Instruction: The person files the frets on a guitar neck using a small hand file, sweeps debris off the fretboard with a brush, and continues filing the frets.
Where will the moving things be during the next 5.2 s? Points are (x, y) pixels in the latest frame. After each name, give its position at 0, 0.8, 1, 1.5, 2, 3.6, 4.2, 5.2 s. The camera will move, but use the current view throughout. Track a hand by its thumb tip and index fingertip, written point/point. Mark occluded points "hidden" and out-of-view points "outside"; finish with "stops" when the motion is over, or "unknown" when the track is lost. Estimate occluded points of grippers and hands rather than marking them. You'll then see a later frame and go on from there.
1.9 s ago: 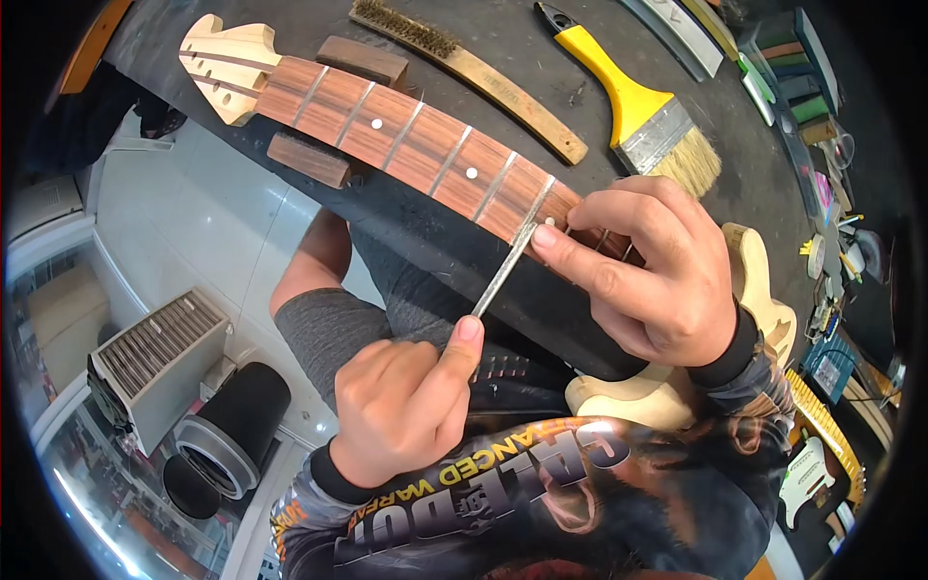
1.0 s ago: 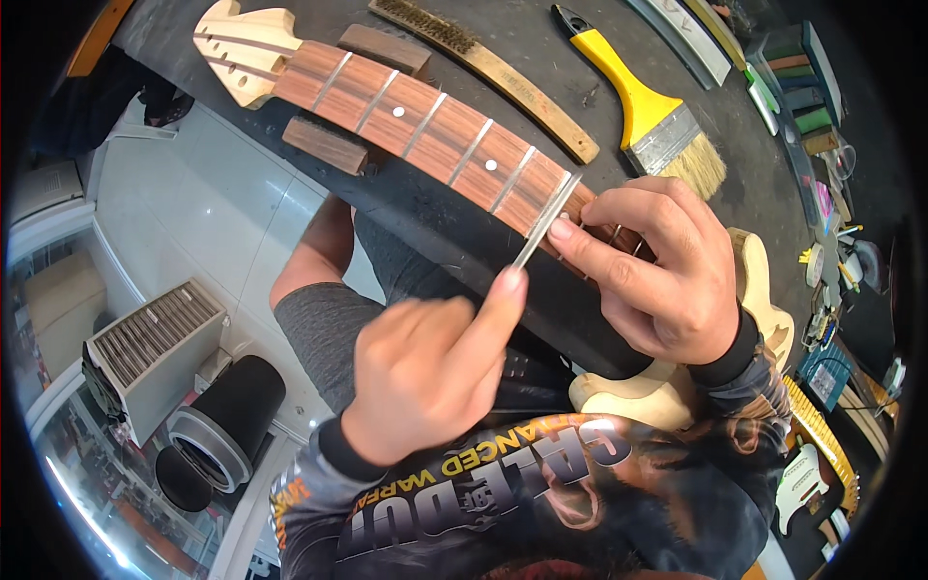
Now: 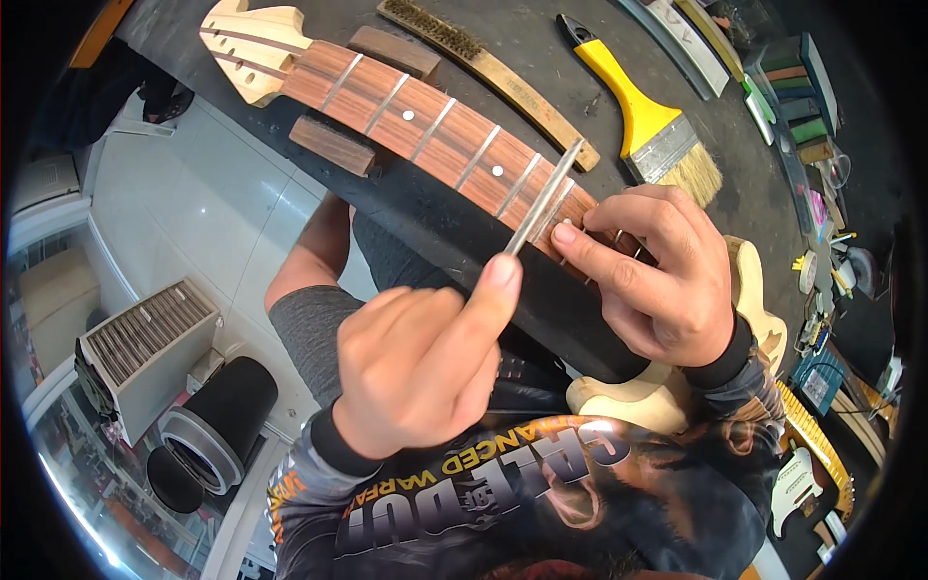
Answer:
small metal hand file: (536, 212) (564, 212) (527, 252) (503, 300) (506, 280) (526, 251) (565, 194) (571, 185)
left hand: (477, 308)/(510, 250) (486, 304)/(535, 251) (458, 335)/(501, 286) (450, 373)/(483, 328) (442, 349)/(478, 307) (476, 333)/(514, 266) (500, 300)/(540, 236) (507, 292)/(548, 222)

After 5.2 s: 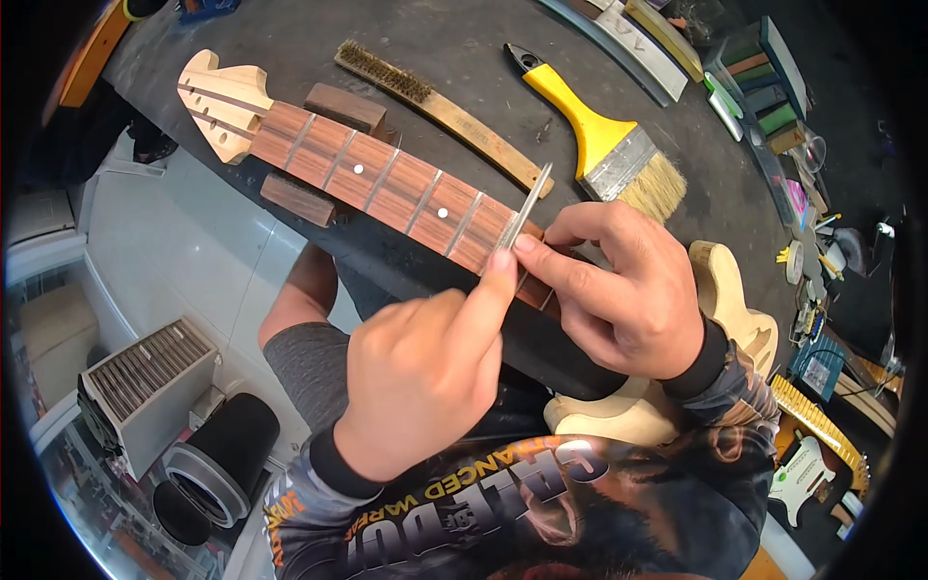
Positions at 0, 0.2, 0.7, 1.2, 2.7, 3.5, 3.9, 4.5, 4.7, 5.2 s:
small metal hand file: (523, 216) (464, 301) (514, 228) (463, 328) (464, 324) (441, 351) (346, 341) (295, 330) (272, 324) (257, 338)
yellow-handled paintbrush: (597, 135) (597, 135) (597, 135) (597, 135) (597, 135) (597, 135) (597, 135) (567, 101) (555, 211) (536, 63)
left hand: (474, 324)/(501, 256) (435, 372)/(461, 315) (463, 341)/(490, 277) (410, 393)/(435, 369) (425, 398)/(446, 352) (399, 408)/(418, 386) (341, 395)/(319, 345) (300, 377)/(305, 331) (274, 360)/(281, 315) (257, 372)/(260, 328)
right hand: (576, 278)/(523, 242) (557, 289)/(513, 246) (581, 270)/(551, 229) (576, 253)/(563, 219) (571, 303)/(527, 267) (577, 279)/(525, 239) (590, 233)/(570, 181) (550, 100)/(564, 57) (553, 238)/(496, 190) (517, 65)/(466, 14)

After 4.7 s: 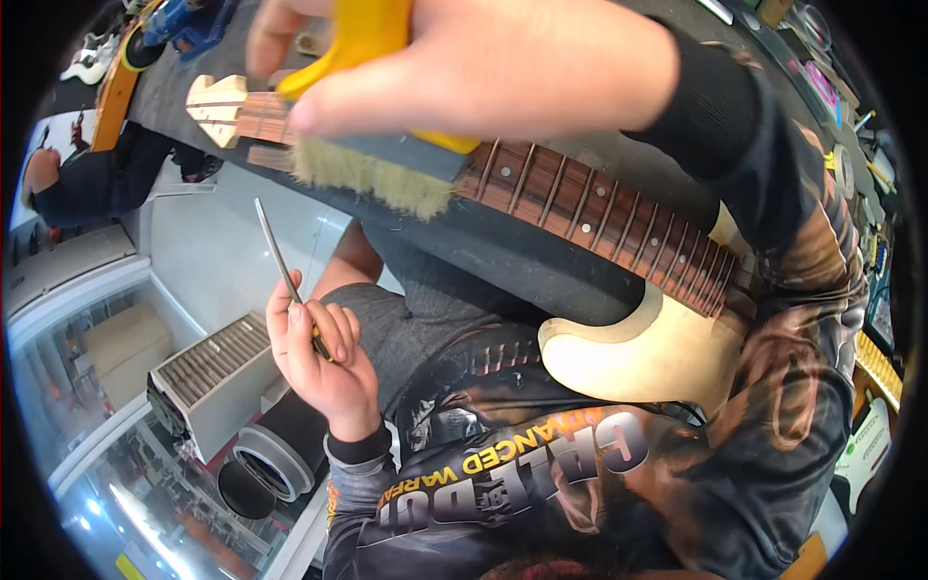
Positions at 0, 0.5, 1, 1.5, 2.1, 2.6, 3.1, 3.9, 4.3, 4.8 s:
small metal hand file: (286, 273) (276, 288) (270, 294) (278, 282) (292, 265) (305, 249) (312, 247) (310, 246) (303, 244) (279, 246)
yellow-handled paintbrush: (371, 65) outside (483, 47) outside (574, 45) (574, 56) (572, 62) (573, 64) (572, 60) (552, 26)
left hand: (288, 304)/(294, 265) (276, 318)/(279, 280) (276, 315)/(277, 279) (283, 307)/(287, 273) (295, 290)/(304, 255) (307, 277)/(318, 240) (310, 275)/(324, 238) (304, 273)/(324, 236) (291, 274)/(309, 236) (276, 277)/(294, 239)
right hand: (333, 76)/(329, 73) outside (486, 89)/(434, 77) outside outside/(548, 10) (534, 11)/(557, 2) (525, 12)/outside (531, 17)/outside (531, 9)/outside (556, 18)/outside

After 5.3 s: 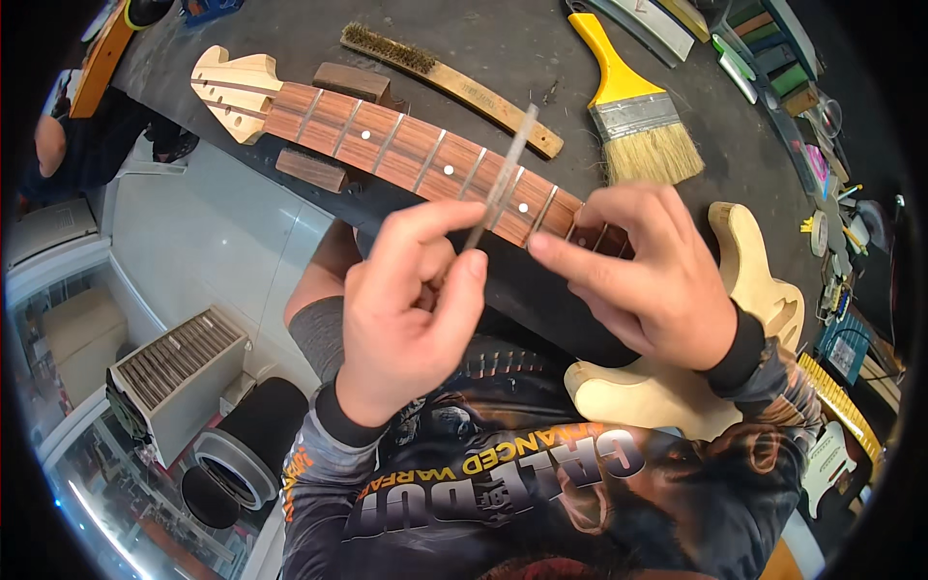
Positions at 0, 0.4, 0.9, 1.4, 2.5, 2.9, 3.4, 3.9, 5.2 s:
small metal hand file: (497, 193) (536, 200) (530, 230) (511, 257) (505, 269) (539, 201) (538, 208) (486, 285) (499, 271)
left hand: (472, 255)/(467, 206) (492, 283)/(509, 228) (478, 314)/(508, 261) (473, 330)/(499, 266) (457, 346)/(484, 292) (486, 289)/(518, 248) (482, 290)/(518, 233) (447, 356)/(470, 311) (453, 339)/(476, 307)
right hand: (594, 275)/(546, 236) (580, 272)/(584, 184) (583, 268)/(580, 180) (579, 267)/(574, 181) (578, 258)/(575, 176) stops

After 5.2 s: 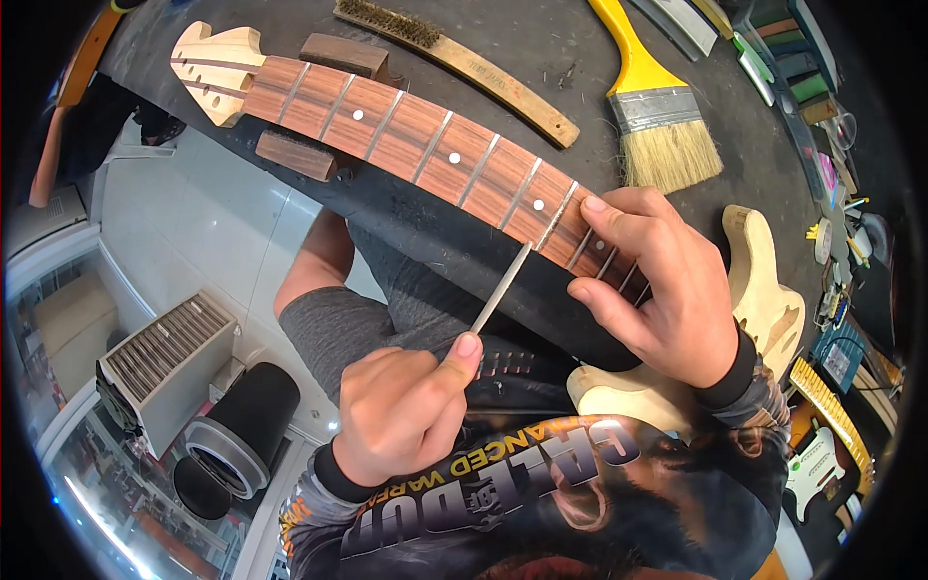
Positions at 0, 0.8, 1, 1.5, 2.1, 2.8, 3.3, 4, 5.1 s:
small metal hand file: (496, 296) (499, 297) (522, 258) (499, 295) (504, 277) (503, 267) (570, 173) (539, 231) (497, 293)
left hand: (447, 361)/(472, 336) (448, 370)/(476, 332) (469, 343)/(501, 290) (449, 374)/(476, 332) (464, 336)/(499, 294) (455, 346)/(493, 284) (509, 273)/(553, 214) (484, 320)/(524, 256) (445, 375)/(471, 330)

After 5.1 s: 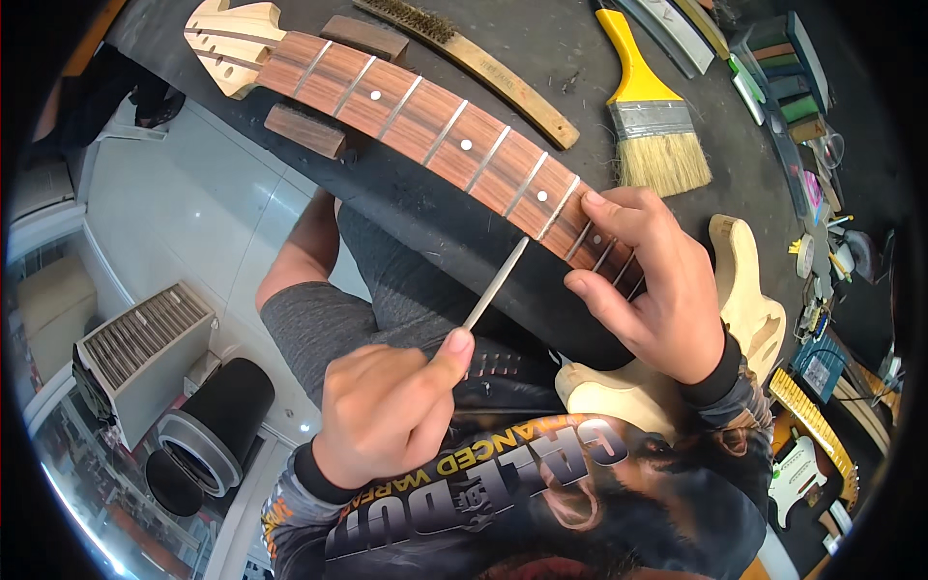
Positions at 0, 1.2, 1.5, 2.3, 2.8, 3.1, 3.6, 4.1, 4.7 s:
small metal hand file: (492, 291) (546, 211) (462, 302) (515, 251) (487, 279) (489, 277) (558, 178) (418, 202) (556, 224)
left hand: (434, 373)/(465, 326) (474, 304)/(518, 257) (422, 371)/(447, 333) (456, 340)/(491, 284) (440, 355)/(472, 308) (444, 343)/(483, 298) (490, 277)/(534, 222) (416, 284)/(375, 205) (491, 304)/(528, 257)
right hand: (569, 275)/(585, 199) (567, 274)/(584, 200) (564, 277)/(578, 200) (567, 272)/(582, 197) (564, 276)/(577, 200) (562, 279)/(575, 201) (562, 274)/(575, 199) (571, 273)/(583, 162) (590, 271)/(589, 215)

